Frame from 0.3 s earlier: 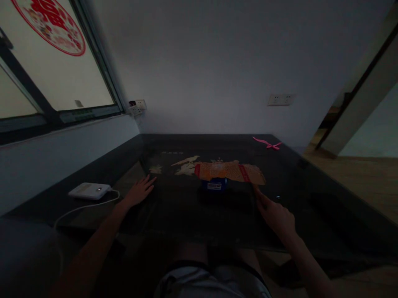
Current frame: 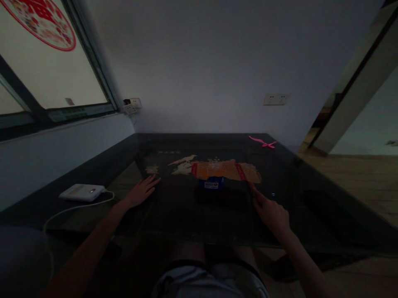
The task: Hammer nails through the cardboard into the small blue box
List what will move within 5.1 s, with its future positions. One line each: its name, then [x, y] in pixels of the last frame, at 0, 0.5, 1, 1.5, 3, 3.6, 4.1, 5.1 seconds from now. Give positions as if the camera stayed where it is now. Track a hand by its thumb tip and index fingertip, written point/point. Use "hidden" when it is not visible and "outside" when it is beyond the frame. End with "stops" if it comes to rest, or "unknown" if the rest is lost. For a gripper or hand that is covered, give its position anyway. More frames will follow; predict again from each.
wooden-handled hammer: [252, 190] [253, 191] [253, 190] [254, 192] [259, 196] [261, 200] [261, 200] [259, 194]
left hand: [155, 188]/[160, 179] [177, 203]/[186, 193] [208, 217]/[220, 207] [201, 202]/[206, 193] [216, 182]/[222, 160] [223, 183]/[229, 158] [220, 183]/[226, 158] [216, 186]/[223, 162]
right hand: [255, 200]/[255, 190] [255, 199]/[254, 189] [255, 200]/[254, 191] [255, 200]/[254, 191] [266, 213]/[262, 201] [251, 172]/[252, 165] [251, 170]/[254, 163] [257, 200]/[256, 190]

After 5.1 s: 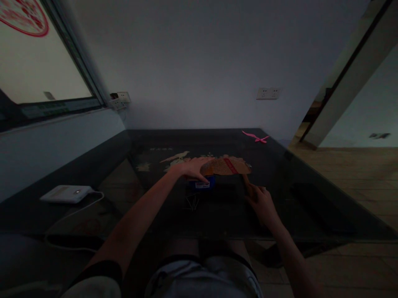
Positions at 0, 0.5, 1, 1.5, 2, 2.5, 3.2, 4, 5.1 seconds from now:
wooden-handled hammer: [250, 189] [250, 189] [251, 189] [250, 187] [257, 185] [261, 179] [219, 163] [208, 165] [209, 172]
thin metal nail: hidden hidden [191, 201] [190, 194] [187, 161] [191, 162] [191, 163] stops
left hand: [207, 183]/[215, 158] [200, 190]/[203, 184] [186, 204]/[189, 203] [184, 196]/[188, 194] [187, 160]/[188, 159] [190, 163]/[191, 162] stops
right hand: [248, 195]/[248, 184] [249, 196]/[248, 185] [247, 195]/[253, 183] [248, 195]/[252, 186] [262, 192]/[260, 189] [266, 188]/[262, 187] [223, 181]/[225, 176] [212, 181]/[211, 177] [214, 186]/[213, 182]

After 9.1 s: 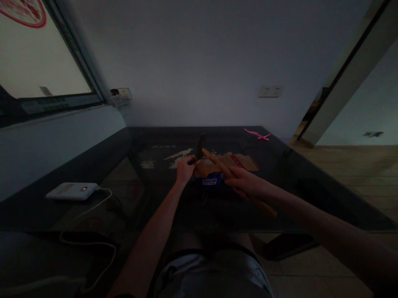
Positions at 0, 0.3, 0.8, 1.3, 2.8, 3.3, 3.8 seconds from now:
wooden-handled hammer: [222, 167] [221, 168] [222, 168] [242, 176] [249, 182] [248, 182] [245, 174]
thin metal nail: [196, 162] [195, 162] [196, 161] [199, 160] [198, 152] [201, 156] [203, 158]
left hand: [198, 161]/[198, 160] [198, 161]/[198, 160] [198, 161]/[198, 160] [199, 161]/[196, 152] [198, 154]/[198, 152] [201, 156]/[199, 155] [202, 159]/[202, 158]
right hand: [225, 182]/[223, 178] [224, 182]/[223, 179] [224, 184]/[223, 179] [240, 193]/[239, 190] [245, 199]/[244, 195] [245, 199]/[244, 196] [241, 191]/[241, 188]

